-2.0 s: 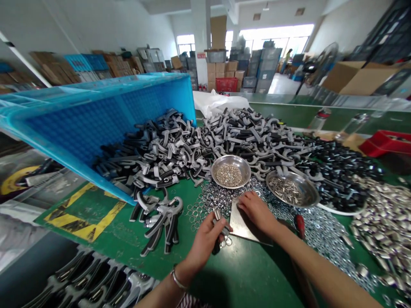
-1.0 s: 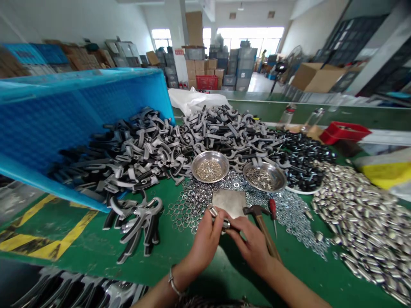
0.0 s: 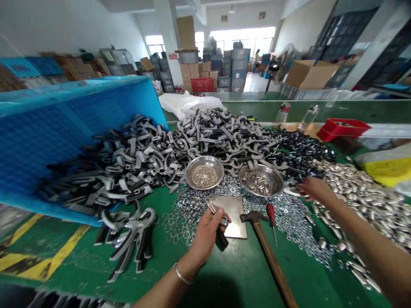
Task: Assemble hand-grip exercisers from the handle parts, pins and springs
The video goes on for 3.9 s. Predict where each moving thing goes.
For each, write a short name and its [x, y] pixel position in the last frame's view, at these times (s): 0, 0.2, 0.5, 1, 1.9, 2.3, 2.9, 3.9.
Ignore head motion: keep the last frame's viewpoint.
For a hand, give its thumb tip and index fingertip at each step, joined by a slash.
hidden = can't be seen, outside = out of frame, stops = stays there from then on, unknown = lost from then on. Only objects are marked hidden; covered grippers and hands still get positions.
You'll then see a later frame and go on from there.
grey-black grip handle with spring: [221, 233] [216, 233] [216, 241] [223, 245] [220, 249] [221, 250] [226, 251] [226, 216]
adjusting screw with black knob: [294, 192] [283, 210] [240, 240] [234, 248] [225, 253] [225, 252] [230, 253] [232, 225]
left hand: [222, 209]/[224, 216] [216, 210]/[221, 218] [217, 219]/[224, 226] [222, 234]/[227, 240] [218, 241]/[220, 244] [223, 243]/[223, 245] [224, 241]/[226, 243] [259, 183]/[258, 186]
right hand: [294, 185]/[300, 191] [286, 209]/[287, 207] [247, 252]/[245, 245] [239, 259]/[234, 252] [226, 247]/[223, 275] [228, 252]/[228, 274] [230, 244]/[226, 267] [269, 256]/[267, 248]

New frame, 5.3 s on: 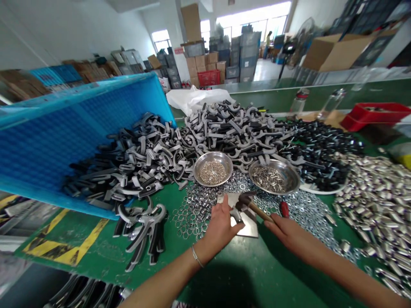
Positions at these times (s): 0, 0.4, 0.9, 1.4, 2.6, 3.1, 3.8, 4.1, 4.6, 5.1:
grey-black grip handle with spring: [235, 215] [230, 214] [228, 214] [251, 221] [246, 272] [246, 282] [235, 220] stops
grey-black hooked grip handle: hidden hidden hidden [180, 169] [225, 267] [230, 279] [221, 225] [220, 219] [220, 219] [229, 200]
adjusting screw with black knob: [240, 222] [239, 224] [237, 224] [264, 230] hidden hidden [247, 221] stops
left hand: [243, 225]/[230, 195] [215, 164]/[215, 158] [212, 141]/[211, 141] [186, 165]/[192, 158] [236, 245]/[240, 251] unknown
right hand: [266, 222]/[269, 230] [250, 215]/[241, 209] [243, 213]/[240, 209] [262, 214]/[259, 210] [241, 252]/[242, 251] [239, 268]/[235, 266] [268, 179]/[267, 181] [271, 179]/[271, 179] [273, 175]/[270, 176] [242, 195]/[244, 201]

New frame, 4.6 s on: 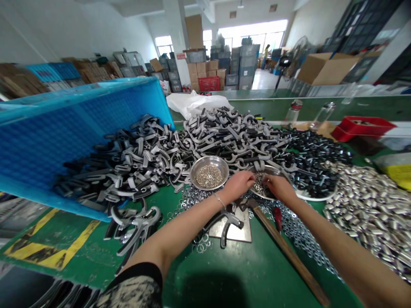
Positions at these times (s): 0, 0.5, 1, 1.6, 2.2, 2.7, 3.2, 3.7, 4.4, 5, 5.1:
grey-black hooked grip handle: [213, 222] [223, 205] [223, 204] [227, 208] [223, 214] [217, 218] stops
wooden-handled claw hammer: [277, 239] hidden hidden [272, 227] [259, 230] [286, 260] [284, 259] stops
adjusting screw with black knob: [241, 225] [240, 226] [240, 225] [239, 229] [237, 235] stops
left hand: [252, 182]/[253, 183] [227, 211]/[224, 214] [226, 208]/[223, 211] [232, 229]/[230, 218] [227, 230]/[219, 203] [236, 193]/[235, 195] [239, 192]/[238, 192] [238, 192]/[237, 193] [252, 183]/[251, 184] [259, 179]/[259, 180] [253, 184]/[255, 184]
right hand: [267, 182]/[264, 182] [237, 201]/[238, 206] [235, 202]/[238, 203] [262, 223]/[267, 221] [257, 236]/[245, 220] [286, 263]/[284, 252] [288, 258]/[283, 248] [289, 256]/[283, 247] [289, 256]/[283, 246] [286, 254]/[282, 246] [286, 254]/[282, 247]

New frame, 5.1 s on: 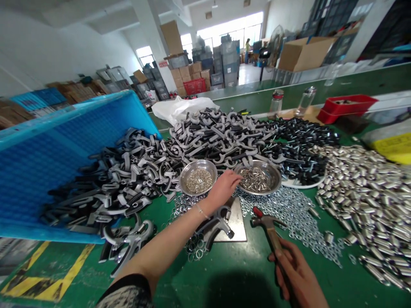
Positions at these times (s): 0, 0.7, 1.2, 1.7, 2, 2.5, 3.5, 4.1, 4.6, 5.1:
grey-black grip handle with spring: [218, 228] [222, 228] [224, 229] [221, 230] [221, 231] [222, 230] [230, 230] stops
grey-black hooked grip handle: [209, 222] hidden hidden [221, 214] [221, 215] [219, 219] [215, 230] [215, 225] stops
wooden-handled claw hammer: [278, 251] [278, 251] [276, 246] [263, 223] [260, 221] [251, 229] [318, 227] stops
red-handled screwdriver: [260, 215] [260, 215] [260, 215] [260, 215] [260, 215] [260, 215] [243, 201] [226, 199] [215, 185] [221, 199]
left hand: [239, 182]/[242, 181] [233, 206]/[228, 207] [236, 217]/[230, 205] [232, 219]/[228, 210] [233, 220]/[228, 209] [219, 238]/[213, 216] [219, 231]/[215, 217] stops
right hand: [278, 248]/[276, 240] [275, 247]/[275, 240] [273, 243]/[272, 233] [260, 224]/[254, 211] [261, 228]/[249, 212] [253, 242]/[241, 225] [235, 202]/[237, 204] [222, 200]/[225, 203] [217, 186]/[217, 199] [222, 202]/[225, 205]

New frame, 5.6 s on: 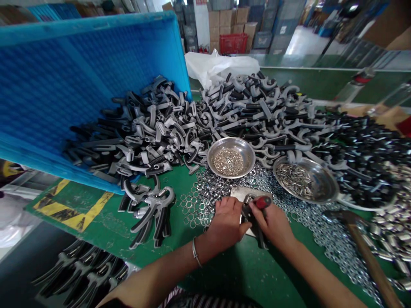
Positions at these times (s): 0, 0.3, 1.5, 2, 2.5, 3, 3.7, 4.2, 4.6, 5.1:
grey-black hooked grip handle: [244, 216] [243, 217] [242, 223] [244, 223] [244, 222] [244, 223] [243, 222] [241, 216] [244, 224] [244, 226]
red-handled screwdriver: [260, 204] [292, 208] hidden [317, 266] stops
left hand: [251, 224]/[243, 210] [251, 225]/[248, 208] [227, 163]/[227, 164] [251, 213]/[247, 212] [250, 218]/[252, 212] [240, 216]/[250, 208] [221, 163]/[223, 166] [246, 196]/[246, 196] [245, 213]/[246, 212] [231, 208]/[231, 208]
right hand: [251, 206]/[252, 206] [278, 211]/[278, 217] [225, 168]/[226, 161] [258, 173]/[256, 173] [276, 224]/[275, 229] [255, 214]/[253, 214] [270, 229]/[253, 212] [267, 226]/[251, 210] [269, 231]/[253, 215] [319, 243]/[309, 224]

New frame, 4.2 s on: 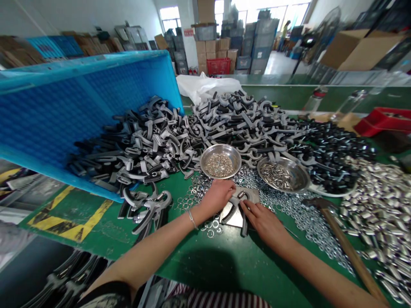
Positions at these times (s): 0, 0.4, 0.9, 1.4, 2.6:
wooden-handled claw hammer: [343, 240] [343, 240] [343, 240] [360, 240] [283, 233]
left hand: [235, 190]/[235, 191] [236, 206]/[236, 205] [222, 201]/[223, 202] [226, 199]/[227, 198] [241, 191]/[241, 194]
right hand: [255, 216]/[240, 204] [257, 220]/[242, 207] [297, 225]/[289, 210] [337, 237]/[338, 238] [281, 229]/[276, 234]

